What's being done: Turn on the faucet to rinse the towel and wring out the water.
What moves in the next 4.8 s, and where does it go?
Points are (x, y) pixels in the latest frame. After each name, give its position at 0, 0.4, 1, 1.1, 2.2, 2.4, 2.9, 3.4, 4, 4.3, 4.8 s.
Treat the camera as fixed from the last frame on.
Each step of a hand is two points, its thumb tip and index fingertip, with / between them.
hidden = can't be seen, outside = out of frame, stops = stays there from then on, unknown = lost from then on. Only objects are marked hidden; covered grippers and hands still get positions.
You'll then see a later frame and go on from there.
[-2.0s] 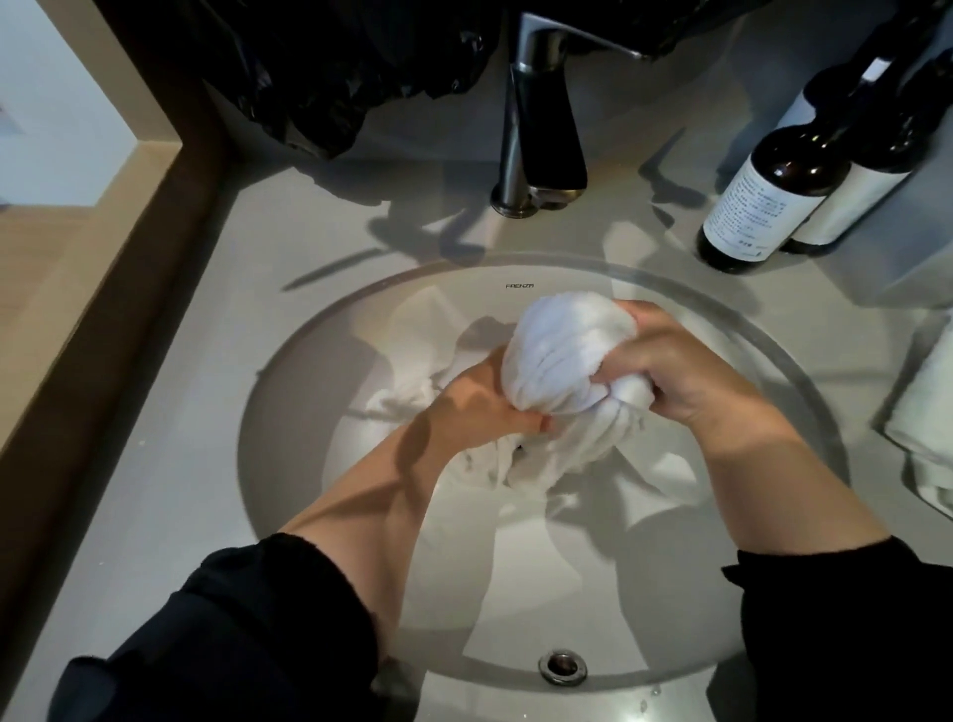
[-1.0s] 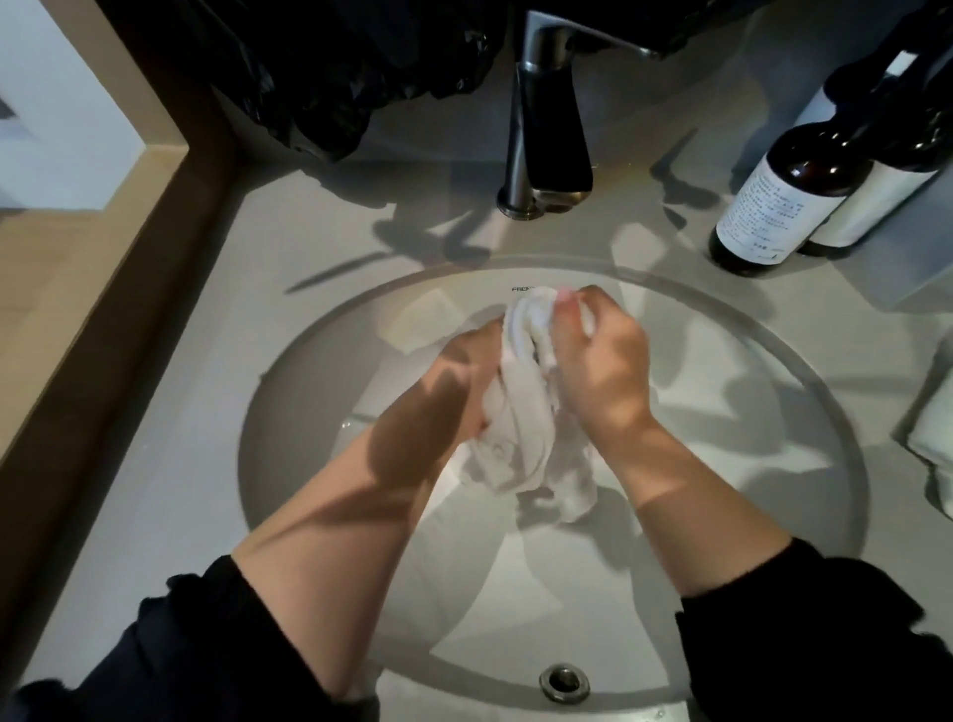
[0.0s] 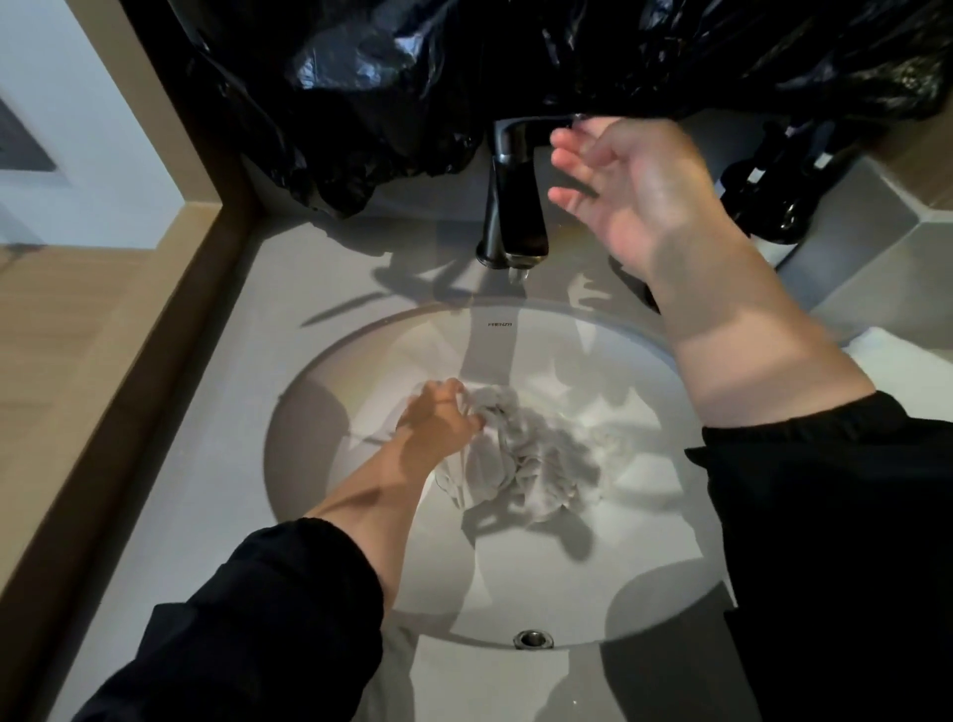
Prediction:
wet white towel: (514, 454) (518, 453) (508, 453) (497, 452) (500, 423) (494, 421) (479, 470) (534, 417) (574, 360) (508, 463) (477, 462)
chrome faucet lever: (542, 125) (542, 122) (542, 152) stops
left hand: (482, 413)/(462, 387) (482, 415)/(464, 392) (480, 437)/(469, 401) (471, 423)/(472, 409) (500, 350)/(511, 375) (525, 354)/(515, 363) (461, 438)/(450, 402) (552, 437)/(505, 331) (555, 432)/(531, 338) (474, 466)/(459, 398) (475, 476)/(454, 418)
right hand: (581, 157)/(568, 125) (602, 156)/(589, 67) (533, 487)/(557, 435) (536, 491)/(547, 443) (530, 365)/(531, 379) (515, 361)/(513, 380) (484, 448)/(491, 399) (545, 403)/(555, 380) (612, 335)/(597, 298) (532, 448)/(545, 435) (482, 431)/(485, 402)

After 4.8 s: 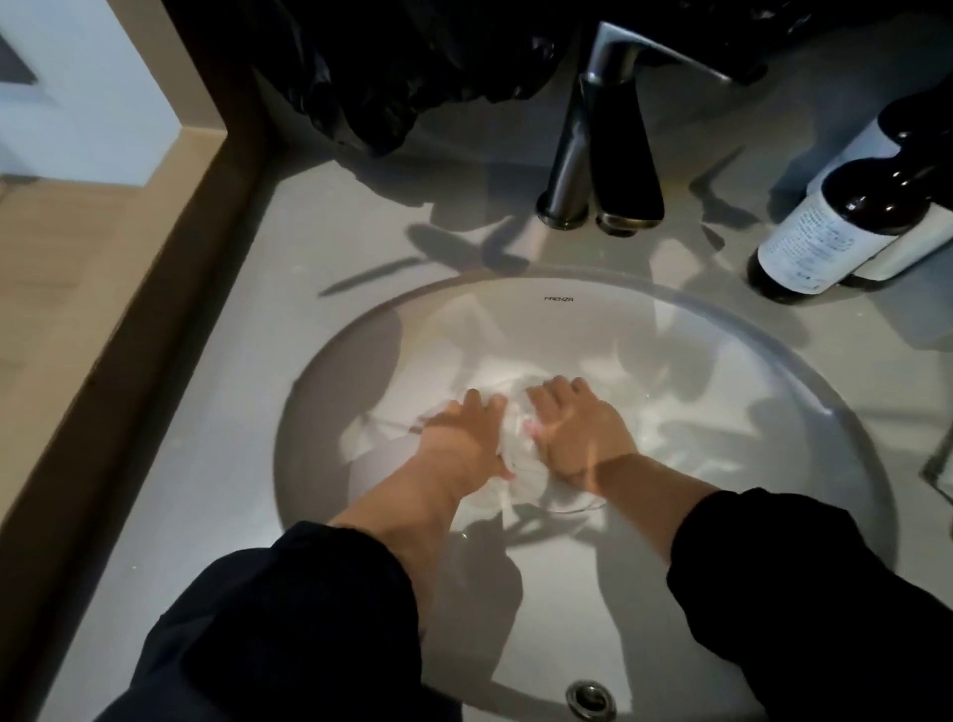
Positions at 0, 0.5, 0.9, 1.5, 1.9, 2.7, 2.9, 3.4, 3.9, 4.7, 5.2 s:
wet white towel: (517, 454) (492, 445) (514, 448) (501, 446) (566, 441) (542, 450) (504, 439) (551, 463) (543, 456) (536, 441) (505, 453)
left hand: (514, 470)/(493, 401) (488, 471)/(462, 427) (491, 458)/(476, 412) (487, 454)/(471, 425) (424, 414)/(414, 404) (514, 465)/(483, 403) (511, 472)/(473, 403) (508, 416)/(478, 415) (513, 462)/(522, 404) (490, 467)/(500, 382) (488, 457)/(476, 393)
right hand: (525, 419)/(529, 385) (509, 454)/(515, 419) (527, 375)/(534, 362) (518, 452)/(521, 414) (606, 376)/(613, 381) (582, 418)/(607, 383) (526, 465)/(534, 454) (577, 383)/(591, 412) (564, 458)/(568, 409) (557, 422)/(566, 382) (511, 430)/(519, 412)

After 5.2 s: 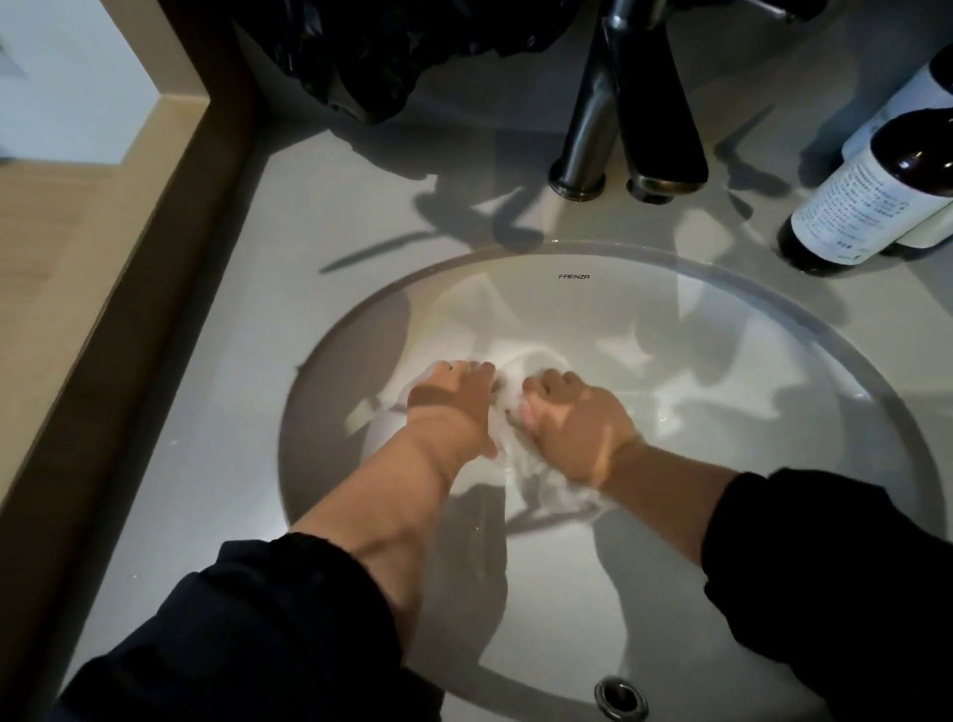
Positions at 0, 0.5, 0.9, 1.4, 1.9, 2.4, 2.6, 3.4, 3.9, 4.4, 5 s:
wet white towel: (518, 439) (601, 429) (591, 420) (517, 414) (608, 438) (536, 433) (551, 430) (523, 418) (582, 423) (514, 424) (514, 429)
left hand: (501, 444)/(486, 378) (512, 428)/(498, 403) (492, 453)/(522, 391) (493, 459)/(486, 391) (540, 447)/(504, 422) (537, 402)/(506, 375) (548, 459)/(517, 408) (510, 475)/(486, 390) (488, 469)/(495, 395) (494, 446)/(481, 404) (486, 436)/(489, 385)
right hand: (525, 416)/(532, 396) (610, 368)/(626, 346) (638, 417)/(631, 389) (526, 419)/(524, 370) (646, 355)/(658, 362) (545, 392)/(553, 369) (556, 362)/(557, 356) (547, 421)/(557, 384) (610, 339)/(621, 340) (519, 401)/(527, 365) (534, 448)/(551, 395)

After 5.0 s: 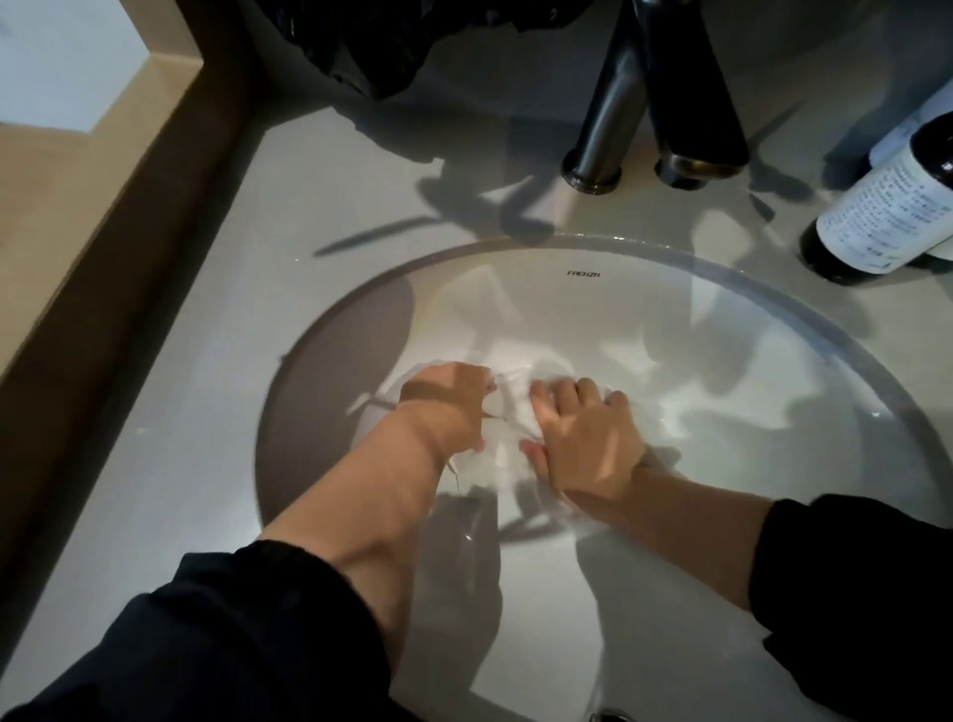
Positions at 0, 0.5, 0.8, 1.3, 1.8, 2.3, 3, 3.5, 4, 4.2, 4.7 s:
wet white towel: (511, 432) (537, 442) (587, 414) (557, 429) (512, 430) (549, 409) (537, 442) (562, 459) (564, 444) (558, 441) (565, 446)
left hand: (482, 438)/(487, 385) (482, 418)/(482, 406) (496, 383)/(499, 346) (513, 452)/(516, 374) (509, 436)/(486, 382) (516, 404)/(507, 346) (501, 380)/(487, 387) (496, 379)/(454, 378) (500, 347)/(484, 384) (494, 351)/(482, 385) (516, 401)/(492, 356)
right hand: (531, 452)/(551, 398) (555, 339)/(565, 330) (712, 401)/(709, 416) (591, 388)/(581, 352) (519, 398)/(530, 369) (585, 416)/(592, 408) (559, 378)/(572, 398) (775, 187)/(756, 146) (840, 6)/outside outside (560, 388)/(583, 396)

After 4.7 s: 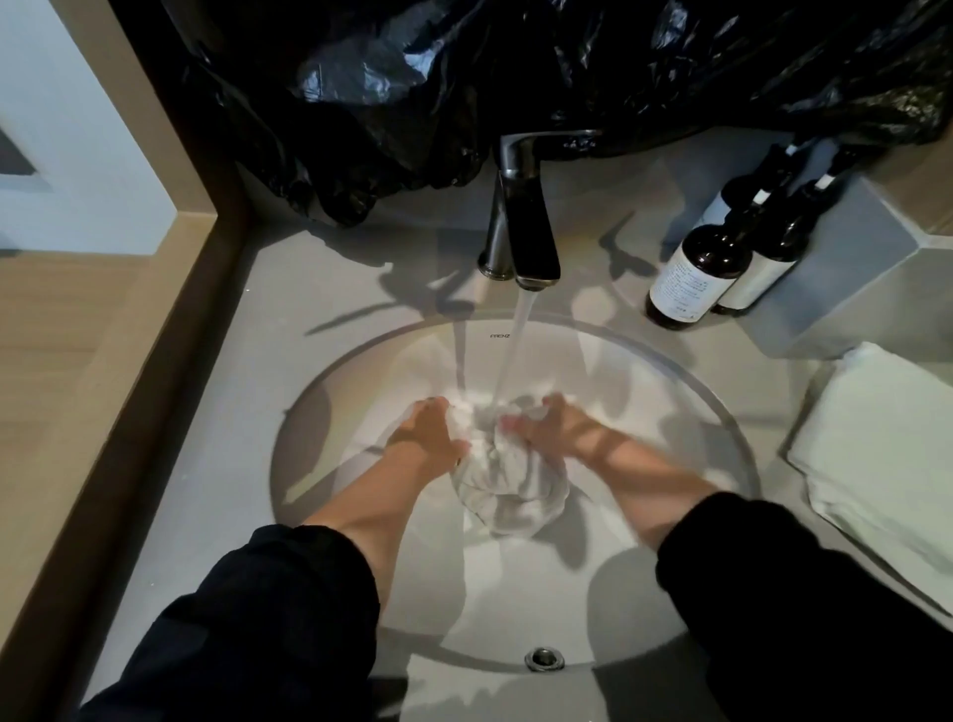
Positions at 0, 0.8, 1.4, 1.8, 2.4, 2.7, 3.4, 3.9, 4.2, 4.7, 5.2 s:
wet white towel: (506, 469) (463, 474) (490, 457) (527, 444) (530, 428) (544, 383) (509, 429) (487, 431) (486, 440) (524, 411) (503, 430)
left hand: (464, 437)/(443, 403) (443, 366)/(425, 392) (505, 398)/(489, 390) (482, 430)/(485, 405) (432, 404)/(459, 394) (504, 385)/(490, 371) (521, 349)/(543, 362) (470, 342)/(481, 356) (474, 316)/(471, 343) (490, 326)/(493, 360) (493, 329)/(498, 350)
right hand: (495, 423)/(516, 428) (547, 371)/(534, 385) (541, 420)/(531, 410) (559, 375)/(538, 398) (594, 414)/(595, 364) (620, 347)/(626, 328) (550, 335)/(538, 363) (514, 350)/(504, 352) (478, 342)/(466, 391) (551, 327)/(560, 342) (537, 334)/(526, 361)

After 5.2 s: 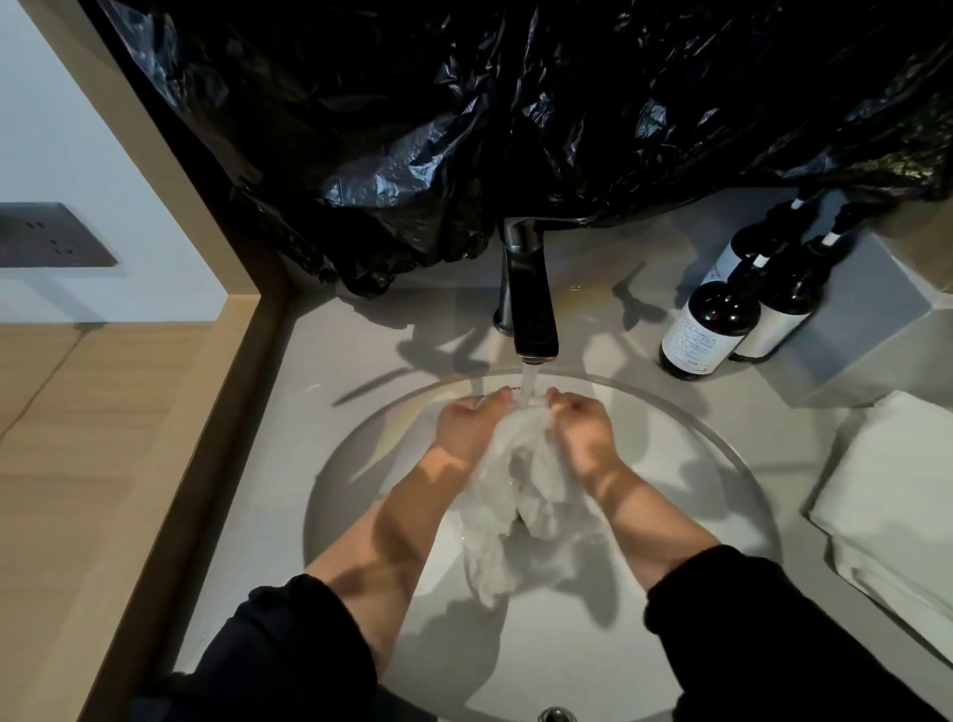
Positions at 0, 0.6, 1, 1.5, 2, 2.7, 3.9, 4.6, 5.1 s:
wet white towel: (518, 484) (549, 459) (555, 453) (537, 476) (508, 494) (518, 487) (542, 486) (583, 412) (576, 392)
left hand: (506, 387)/(511, 406) (507, 387)/(522, 399) (481, 362)/(508, 392) (493, 406)/(489, 408) (486, 503)/(472, 461) (489, 416)/(483, 438) (523, 482)/(523, 458) (556, 416)/(549, 381) (629, 518)/(584, 452)
right hand: (550, 389)/(538, 416) (552, 432)/(535, 405) (614, 361)/(588, 370) (590, 406)/(597, 437) (526, 484)/(537, 452) (546, 405)/(547, 423) (591, 512)/(557, 491) (621, 408)/(635, 368) (599, 326)/(553, 271)

